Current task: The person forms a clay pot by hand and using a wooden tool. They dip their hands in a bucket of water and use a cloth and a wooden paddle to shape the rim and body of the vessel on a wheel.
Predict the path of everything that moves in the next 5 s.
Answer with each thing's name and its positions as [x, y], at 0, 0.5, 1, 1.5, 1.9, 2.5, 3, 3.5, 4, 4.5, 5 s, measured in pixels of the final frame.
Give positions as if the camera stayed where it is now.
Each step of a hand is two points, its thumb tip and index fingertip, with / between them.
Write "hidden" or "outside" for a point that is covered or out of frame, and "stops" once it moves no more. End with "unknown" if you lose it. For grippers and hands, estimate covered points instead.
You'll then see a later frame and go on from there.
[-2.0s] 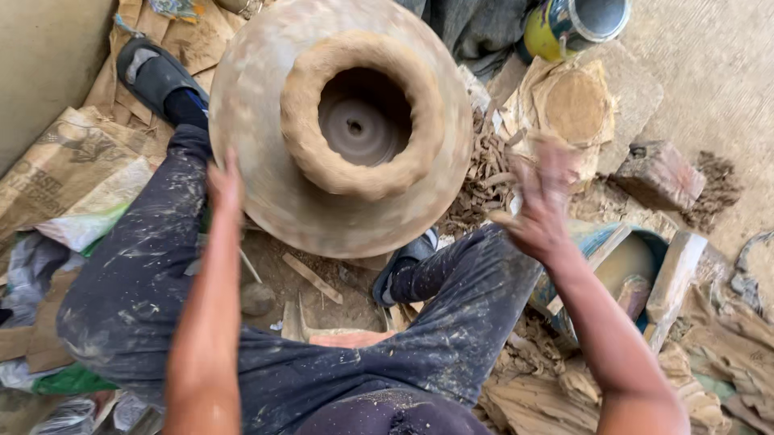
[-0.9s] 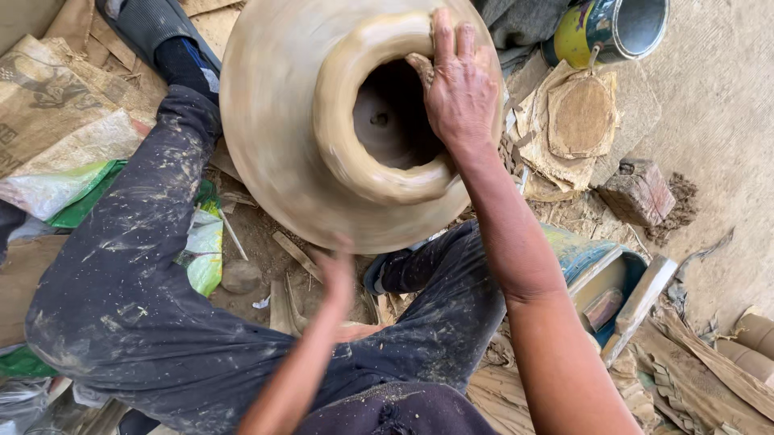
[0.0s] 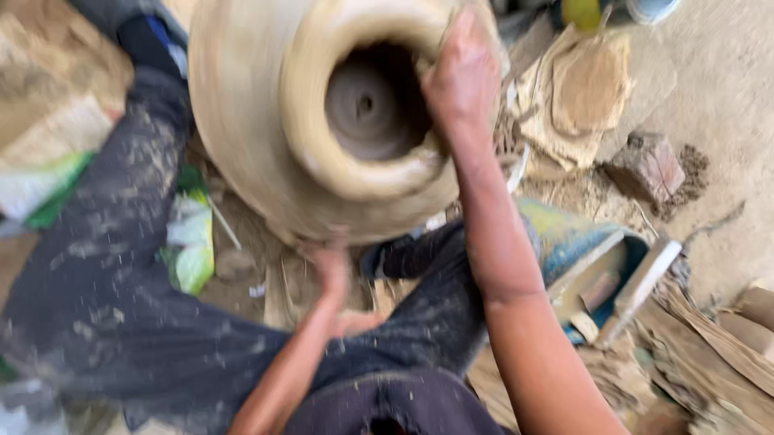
round pottery wheel: [345, 97] [340, 106] [295, 121] [290, 149] [288, 163] [311, 158] [325, 142] [304, 151] [512, 119] stops
clay pot: [375, 97] [383, 112] [362, 112] [366, 113] [375, 134] [377, 131] [368, 137] [355, 135] stops
left hand: [308, 219]/[260, 226] [312, 228]/[299, 226] [356, 243]/[339, 232] [297, 224]/[274, 234] [272, 229]/[260, 236] [341, 254]/[318, 251] [395, 266]/[373, 258] [368, 278]/[352, 267] [335, 265]/[325, 252] [314, 237]/[305, 225] [333, 230]/[318, 216]
right hand: [427, 63]/[452, 29] [440, 77]/[453, 49] [425, 61]/[434, 28] [417, 54]/[414, 29] [415, 57]/[411, 27] [408, 58]/[429, 2] [426, 62]/[428, 11] unknown

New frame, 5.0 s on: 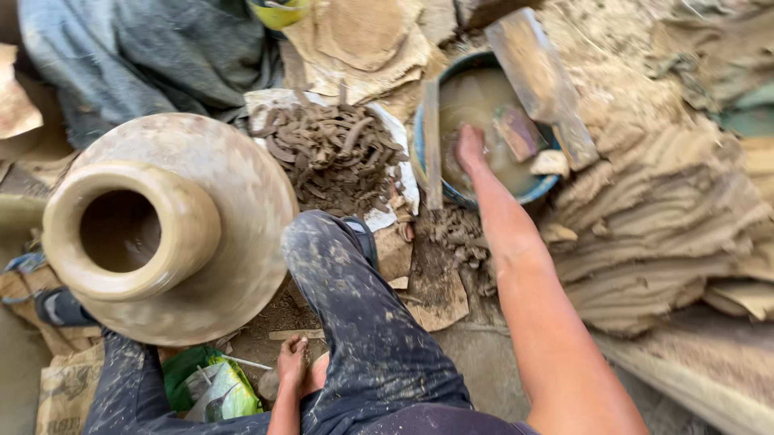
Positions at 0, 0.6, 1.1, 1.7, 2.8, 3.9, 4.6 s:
muddy strip of cloth: [549, 163] [549, 163] [549, 163] [549, 163] [549, 163] [512, 207] [473, 270]
wooden paddle: [539, 82] [539, 82] [539, 82] [539, 82] [511, 116] [514, 208] [514, 208]
left hand: [306, 332]/[297, 330] [307, 334]/[298, 330] [295, 342]/[287, 338] [280, 362]/[273, 352] [281, 349]/[277, 343] stops
right hand: [462, 132]/[458, 130] [449, 140]/[448, 133] [442, 173]/[452, 155] [498, 214]/[507, 201] [512, 149]/[536, 114] [532, 189]/[530, 194] [469, 302]/[467, 295]

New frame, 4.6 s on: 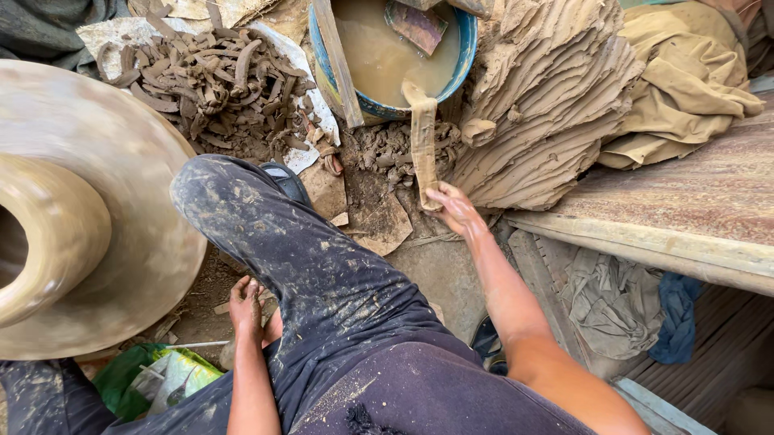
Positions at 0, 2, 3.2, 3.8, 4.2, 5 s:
round pottery wheel: [60, 211] [60, 211] [60, 211] [60, 211] [114, 220] [177, 205]
clay pot: [39, 238] [39, 238] [39, 238] [39, 238] [39, 238] [91, 234]
muddy strip of cloth: [423, 145] [395, 25] outside outside outside outside
left hand: [253, 282]/[249, 278] [343, 24]/outside outside outside [59, 308]/[16, 345] [98, 293]/[78, 325]
right hand: [428, 191]/[426, 187] [389, 1]/[390, 12] [406, 47]/[383, 39] outside outside [57, 225]/[6, 208]

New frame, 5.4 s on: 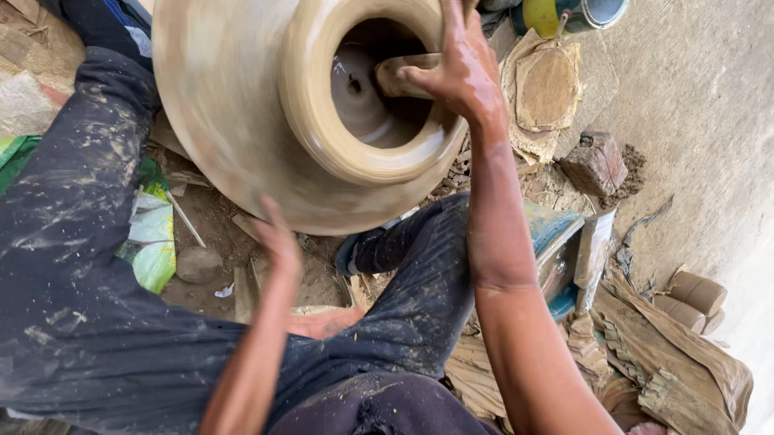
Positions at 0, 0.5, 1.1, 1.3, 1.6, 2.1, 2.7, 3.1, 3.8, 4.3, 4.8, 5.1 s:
round pottery wheel: [312, 82] [329, 99] [314, 103] [320, 85] [324, 103] [337, 107] [327, 93] [336, 113] [342, 102] [328, 99] [340, 96] [324, 85]
clay pot: [377, 82] [370, 90] [367, 91] [366, 79] [374, 96] [376, 103] [369, 82] [376, 109] [371, 96] [371, 90] [376, 105] [369, 83]
muddy strip of cloth: [414, 73] [423, 45] [404, 28] [400, 17] [403, 42] [404, 48] [411, 16] [428, 19] outside outside outside outside
left hand: [267, 196]/[248, 201] [204, 11]/[185, 3] [190, 118]/[155, 103] [324, 213]/[306, 213] [210, 145]/[180, 145] [196, 106]/[149, 100] [251, 191]/[232, 194] [212, 145]/[175, 142] [291, 194]/[271, 192] [308, 217]/[294, 213] [211, 112]/[181, 117] [255, 189]/[231, 193]
right hand: [404, 75]/outside [393, 53]/outside [423, 35]/[426, 7] [410, 22]/outside [409, 23]/outside [406, 35]/outside [420, 23]/outside [404, 51]/outside [403, 37]/outside [424, 13]/outside [416, 45]/outside [412, 26]/outside

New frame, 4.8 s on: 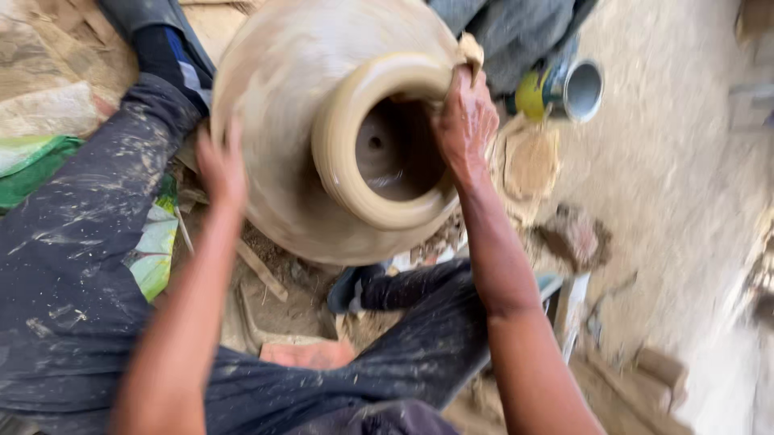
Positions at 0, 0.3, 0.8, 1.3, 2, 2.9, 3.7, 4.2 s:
round pottery wheel: [345, 128] [332, 117] [342, 124] [343, 116] [341, 121] [343, 124] [336, 115] [328, 100]
clay pot: [397, 141] [394, 122] [397, 136] [394, 125] [397, 119] [397, 131] [396, 119] [399, 110]
muddy strip of cloth: [467, 54] [468, 34] [475, 56] [477, 45] [435, 77] [476, 46] [481, 45] [481, 37]
left hand: [234, 125]/[199, 125] [264, 202]/[233, 204] [256, 188]/[216, 180] [276, 211]/[235, 206] [258, 213]/[235, 216] [245, 171]/[198, 161] [331, 247]/[316, 235] [270, 195]/[255, 191]
right hand: [433, 97]/[460, 58] [432, 81]/[462, 46] [443, 101]/[464, 68] [451, 87]/[469, 48] [438, 79]/[471, 44] [439, 95]/[472, 56] [448, 86]/[479, 44] [460, 81]/[482, 46]

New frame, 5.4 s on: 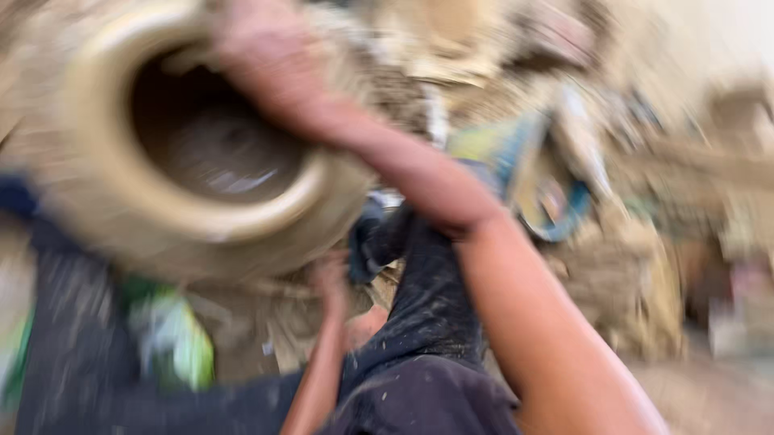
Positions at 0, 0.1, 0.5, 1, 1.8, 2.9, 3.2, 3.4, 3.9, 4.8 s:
round pottery wheel: [200, 133] [205, 133] [170, 169] [167, 174] [174, 177] [185, 172] [176, 167] [184, 170] [170, 151] [158, 156]
clay pot: [206, 121] [213, 119] [178, 144] [178, 145] [182, 145] [176, 161] [182, 147] [171, 149] [160, 144] [156, 149]
muddy strip of cloth: [200, 54] [217, 44] [174, 64] [169, 60] [178, 63] [182, 110] [157, 88] [152, 91] [151, 77] [174, 87]
left hand: [329, 244]/[329, 240] [301, 256]/[288, 254] [263, 274]/[263, 274] [243, 280]/[233, 289] [246, 283]/[235, 287] [134, 290]/[130, 301] [230, 279]/[222, 286] [179, 290]/[182, 296] [193, 283]/[181, 292] [174, 274]/[181, 276]
right hand: [275, 20]/[270, 4] [241, 27]/[237, 13] [200, 69]/[179, 34] [205, 83]/[169, 34] [202, 84]/[173, 41] [173, 87]/[144, 40] [167, 68]/[171, 44] [164, 65]/[173, 41] [172, 59]/[183, 31] [187, 72]/[212, 41]

